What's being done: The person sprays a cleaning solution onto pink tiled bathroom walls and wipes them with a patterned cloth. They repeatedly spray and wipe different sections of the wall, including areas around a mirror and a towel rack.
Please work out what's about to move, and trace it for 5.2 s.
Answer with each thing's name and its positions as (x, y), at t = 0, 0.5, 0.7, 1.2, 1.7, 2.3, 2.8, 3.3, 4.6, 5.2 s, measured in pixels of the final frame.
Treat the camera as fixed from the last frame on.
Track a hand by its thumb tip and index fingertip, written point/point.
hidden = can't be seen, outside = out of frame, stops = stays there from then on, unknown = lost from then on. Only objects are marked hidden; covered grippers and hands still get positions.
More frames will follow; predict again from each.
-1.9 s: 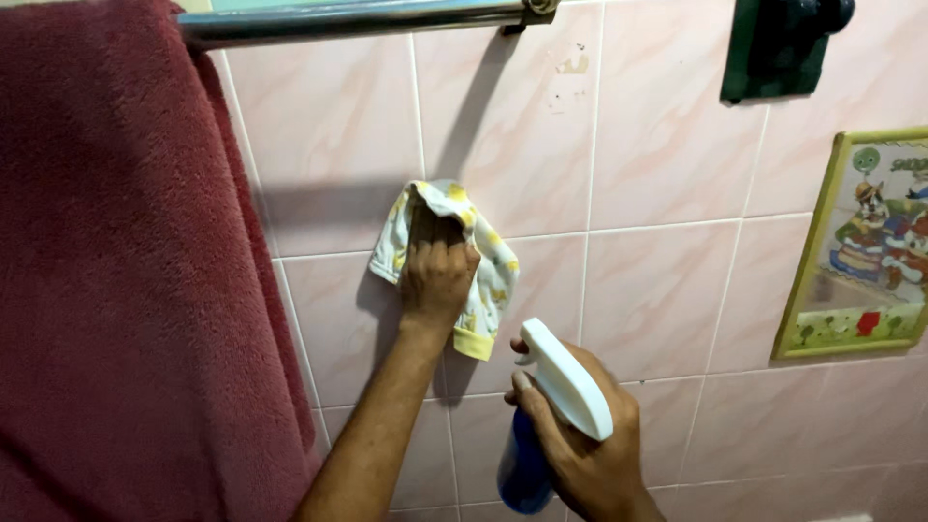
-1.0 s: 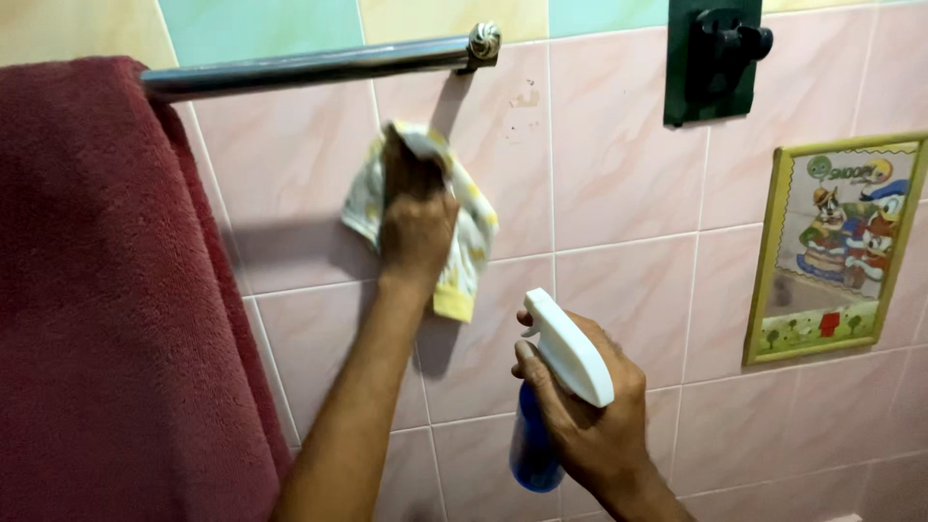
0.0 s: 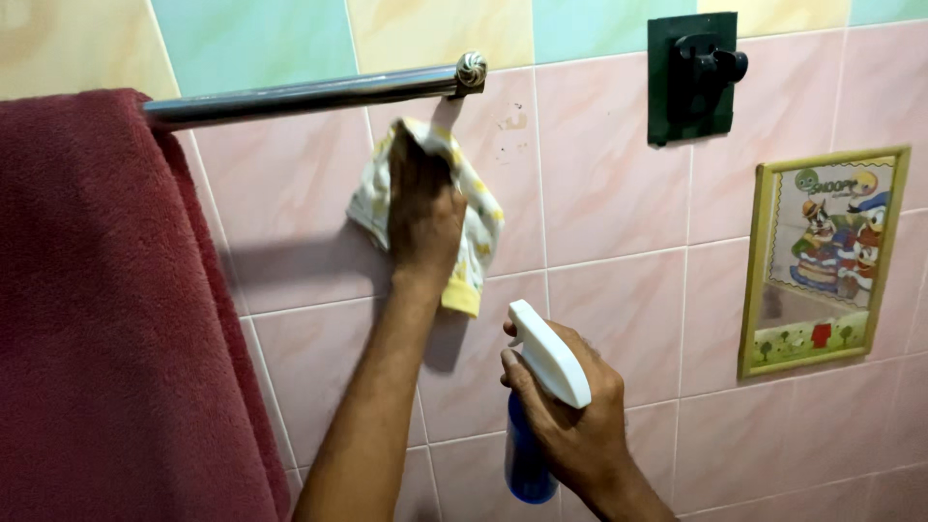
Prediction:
white and yellow patterned cloth: (431, 207) (409, 198) (402, 175) (422, 310) (439, 239) (477, 320) (480, 260) (505, 234) (497, 165) (497, 234)
blue spray bottle with white trigger: (539, 400) (540, 399) (543, 397) (544, 420) (552, 415) (561, 418) (562, 368) (611, 390) (618, 395) (617, 406)
left hand: (453, 188)/(436, 147) (439, 180)/(419, 138) (435, 156)/(419, 126) (444, 293)/(434, 292) (473, 228)/(462, 213) (517, 320)/(505, 303) (509, 250)/(505, 240) (541, 229)/(529, 230) (524, 149)/(509, 159) (520, 219)/(506, 201)
right hand: (508, 362)/(514, 317) (509, 365)/(518, 317) (513, 364)/(521, 319) (519, 384)/(525, 342) (525, 380)/(532, 340) (535, 381)/(541, 343) (533, 319)/(541, 286) (581, 342)/(589, 309) (591, 358)/(595, 327) (591, 372)/(595, 337)

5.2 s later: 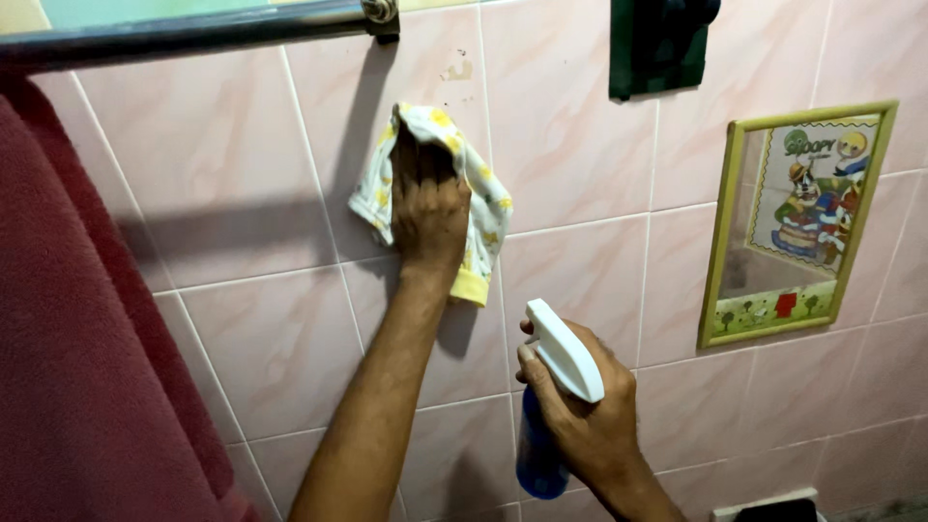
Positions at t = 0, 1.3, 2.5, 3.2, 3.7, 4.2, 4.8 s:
white and yellow patterned cloth: (434, 196) (419, 294) (316, 152) (408, 201) (463, 86) (525, 74) (460, 101)
blue spray bottle with white trigger: (552, 396) (523, 451) (471, 454) (507, 434) (554, 414) (595, 410) (590, 420)
left hand: (460, 177)/(443, 156) (447, 290)/(436, 295) (354, 125)/(339, 126) (441, 196)/(433, 181) (498, 69)/(490, 64) (557, 53)/(554, 45) (497, 93)/(478, 85)
right hand: (524, 357)/(532, 317) (497, 409)/(504, 368) (443, 409)/(450, 366) (480, 395)/(488, 351) (530, 377)/(539, 332) (566, 370)/(573, 328) (565, 384)/(574, 340)

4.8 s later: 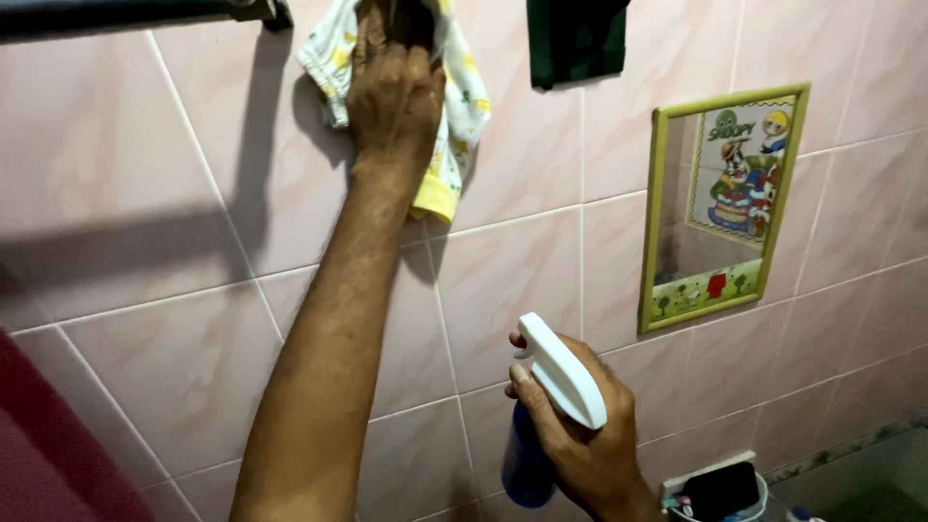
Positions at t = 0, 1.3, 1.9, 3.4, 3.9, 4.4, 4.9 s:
white and yellow patterned cloth: (403, 84) (352, 145) (283, 242) (212, 261) (273, 333) (391, 305) (296, 343)
blue spray bottle with white trigger: (544, 410) (435, 469) (398, 483) (407, 496) (413, 510) (431, 515) outside
left hand: (442, 76)/(422, 67) (392, 145)/(377, 139) (320, 234)/(300, 209) (252, 242)/(231, 229) (308, 319)/(297, 291) (408, 303)/(407, 293) (328, 335)/(320, 322)
right hand: (518, 376)/(526, 330) (405, 432)/(413, 381) (372, 446)/(380, 394) (382, 455)/(392, 406) (387, 469)/(398, 420) (411, 475)/(419, 427) (405, 482)/(412, 435)

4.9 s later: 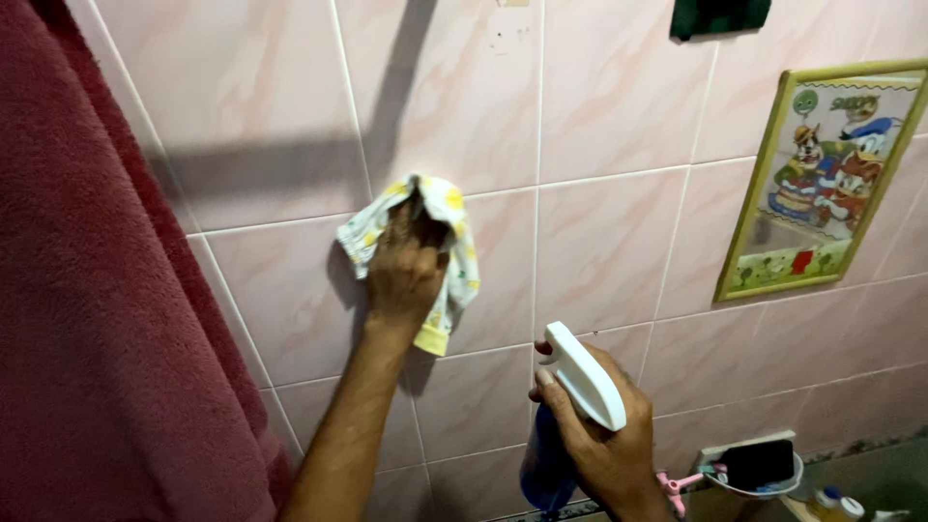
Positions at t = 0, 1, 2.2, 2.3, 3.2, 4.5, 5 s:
white and yellow patterned cloth: (413, 254) (479, 207) (620, 179) (615, 214) (578, 436) (681, 334) (696, 307)
blue spray bottle with white trigger: (566, 416) (596, 409) (735, 379) (745, 373) (769, 323) (790, 391) (811, 370)
left hand: (443, 251)/(437, 238) (510, 205)/(502, 208) (648, 193)/(658, 160) (640, 224)/(647, 197) (588, 418)/(580, 403) (702, 350)/(694, 330) (709, 308)/(703, 290)
right hand: (545, 378)/(550, 340) (573, 371)/(581, 329) (717, 342)/(723, 311) (728, 340)/(733, 311) (759, 284)/(765, 265) (770, 359)/(776, 338) (785, 338)/(791, 316)

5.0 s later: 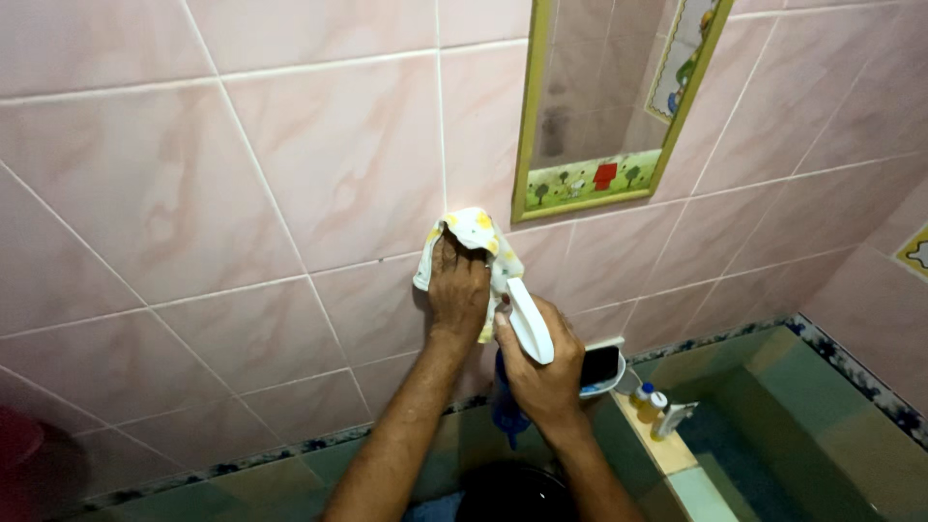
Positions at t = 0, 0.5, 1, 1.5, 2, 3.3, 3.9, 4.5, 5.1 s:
white and yellow patterned cloth: (470, 261) (478, 141) (471, 198) (473, 155) (472, 133) (449, 143) (435, 256) (437, 214) (460, 208)
blue spray bottle with white trigger: (519, 358) (526, 314) (529, 331) (541, 330) (538, 334) (540, 341) (527, 357) (533, 363) (541, 356)
left hand: (484, 263)/(479, 240) (489, 139)/(488, 106) (488, 187)/(482, 173) (489, 150)/(485, 136) (485, 118)/(484, 102) (467, 130)/(453, 113) (448, 252)/(440, 239) (450, 214)/(443, 183) (478, 205)/(471, 195)
right hand: (500, 318)/(513, 290) (506, 273)/(519, 242) (506, 293)/(518, 259) (523, 293)/(533, 259) (518, 297)/(527, 263) (524, 301)/(533, 267) (506, 322)/(513, 290) (517, 328)/(521, 297) (523, 322)/(528, 293)

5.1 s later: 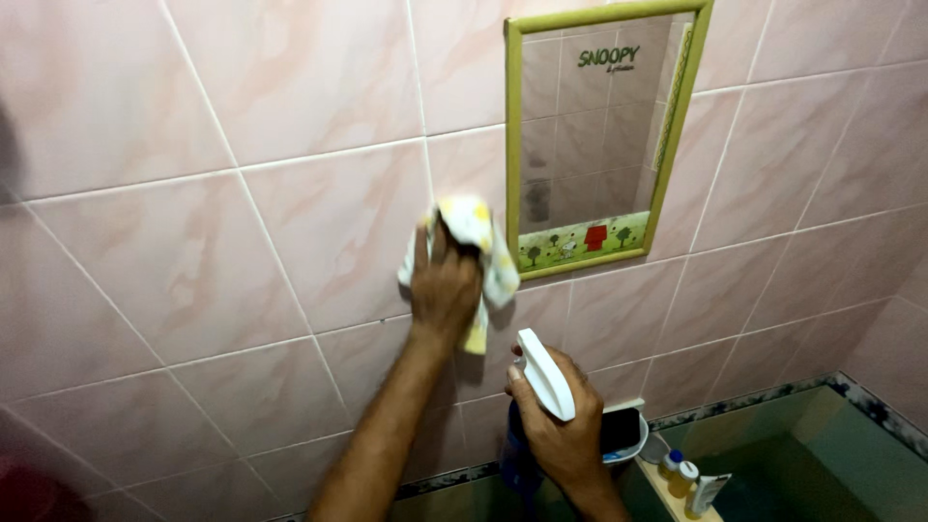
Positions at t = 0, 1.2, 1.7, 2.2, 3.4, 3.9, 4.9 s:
white and yellow patterned cloth: (461, 261) (453, 311) (422, 181) (450, 287) (444, 319) (404, 332) (395, 330)
blue spray bottle with white trigger: (532, 409) (540, 415) (528, 407) (531, 425) (513, 474) (455, 509) (400, 514)
left hand: (478, 258)/(472, 249) (475, 321)/(473, 301) (447, 183)/(452, 178) (473, 299)/(472, 282) (464, 333)/(470, 306) (423, 345)/(433, 316) (412, 348)/(425, 319)
right hand: (514, 373)/(521, 345) (529, 378)/(539, 349) (514, 371)/(523, 342) (514, 387)/(521, 359) (497, 429)/(510, 397) (442, 458)/(458, 426) (390, 464)/(412, 434)

